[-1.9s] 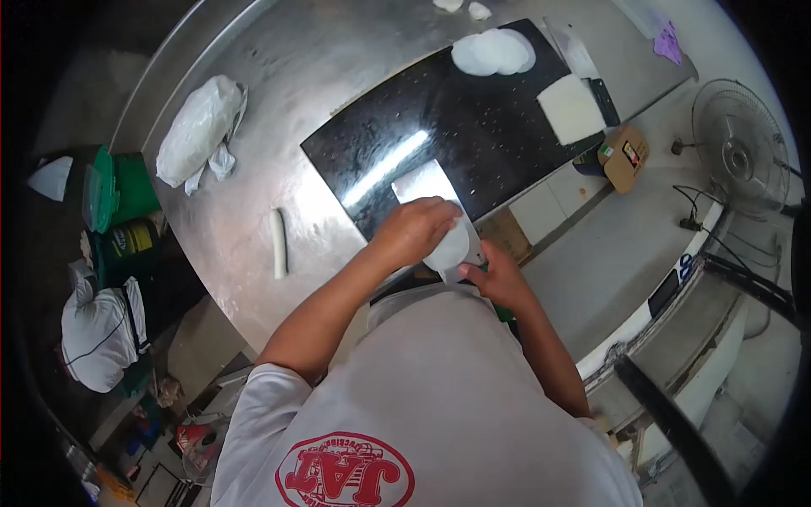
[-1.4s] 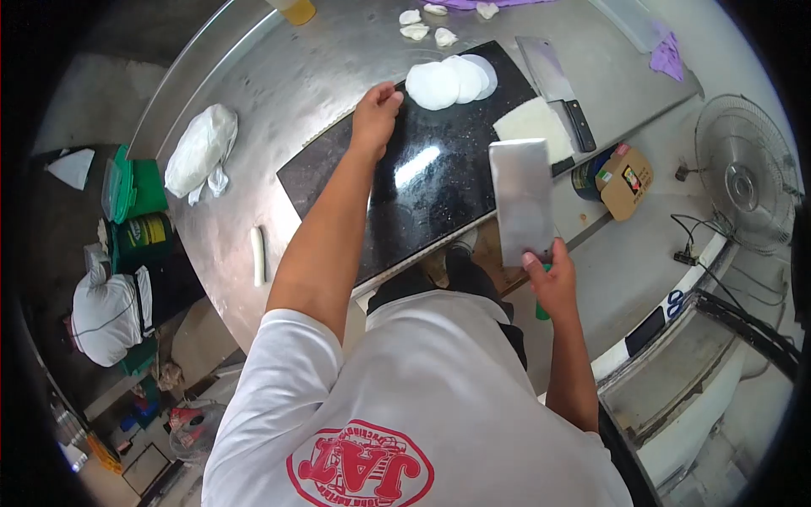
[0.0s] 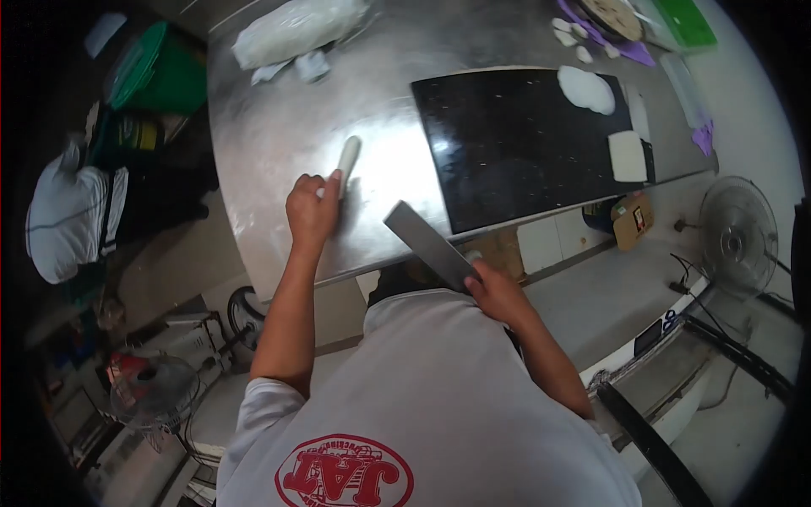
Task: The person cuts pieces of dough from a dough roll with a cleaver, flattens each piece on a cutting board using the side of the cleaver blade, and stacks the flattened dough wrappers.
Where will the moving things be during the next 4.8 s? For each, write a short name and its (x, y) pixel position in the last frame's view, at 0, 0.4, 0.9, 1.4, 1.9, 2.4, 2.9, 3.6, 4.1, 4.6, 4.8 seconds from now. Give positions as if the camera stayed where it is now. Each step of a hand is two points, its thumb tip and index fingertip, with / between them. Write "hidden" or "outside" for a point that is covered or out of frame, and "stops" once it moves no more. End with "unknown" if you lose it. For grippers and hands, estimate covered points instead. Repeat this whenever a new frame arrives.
green-handled cleaver: (433, 248) (659, 229) (504, 243) (502, 240) (512, 238) (520, 239) (521, 230) (491, 196) (532, 197) (639, 199) (652, 192)
round dough wrapper: hidden hidden hidden hidden (493, 180) (493, 180) (487, 191) (479, 206) (539, 223) (577, 89) (586, 94)
left hand: (333, 180)/(328, 192) (533, 212)/(539, 177) (527, 234)/(546, 206) (517, 245)/(542, 226) (523, 252)/(545, 235) (537, 255)/(559, 234) (535, 237)/(555, 213) (497, 183)/(508, 159) (553, 207)/(557, 206) (556, 84)/(547, 73) (589, 92)/(588, 75)
right hand: (469, 281)/(473, 273) (648, 256)/(636, 252) (512, 259)/(513, 247) (494, 264)/(508, 249) (504, 266)/(520, 260) (517, 259)/(533, 249) (519, 249)/(528, 233) (479, 236)/(500, 223) (536, 244)/(538, 239) (634, 228)/(630, 231) (647, 218)/(642, 219)

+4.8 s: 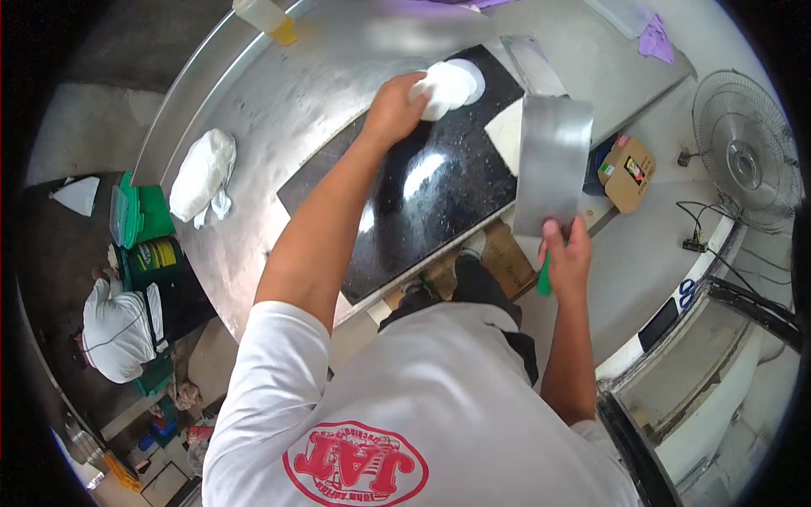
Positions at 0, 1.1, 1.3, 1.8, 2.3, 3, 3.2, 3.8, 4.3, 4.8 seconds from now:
green-handled cleaver: (551, 175) (555, 210) (560, 211) (590, 211) (605, 183) (355, 286) (288, 310) (404, 314) (522, 159) (402, 286)
stack of round dough wrappers: (450, 86) (446, 94) (473, 109) hidden hidden hidden hidden hidden hidden hidden
left hand: (428, 95)/(422, 74) (443, 86)/(442, 74) (466, 108)/(467, 98) outside (385, 265)/(385, 260) (281, 295)/(265, 295) (272, 296)/(264, 296) (322, 287)/(317, 291) (424, 240)/(421, 202) (419, 275)/(439, 238)
right hand: (549, 217)/(550, 217) (561, 253)/(567, 254) (565, 254)/(569, 256) (581, 253)/(584, 252) (579, 227)/(577, 222) (379, 321)/(382, 317) (318, 327)/(319, 322) (424, 349)/(433, 338) (523, 186)/(518, 193) (414, 291)/(429, 288)

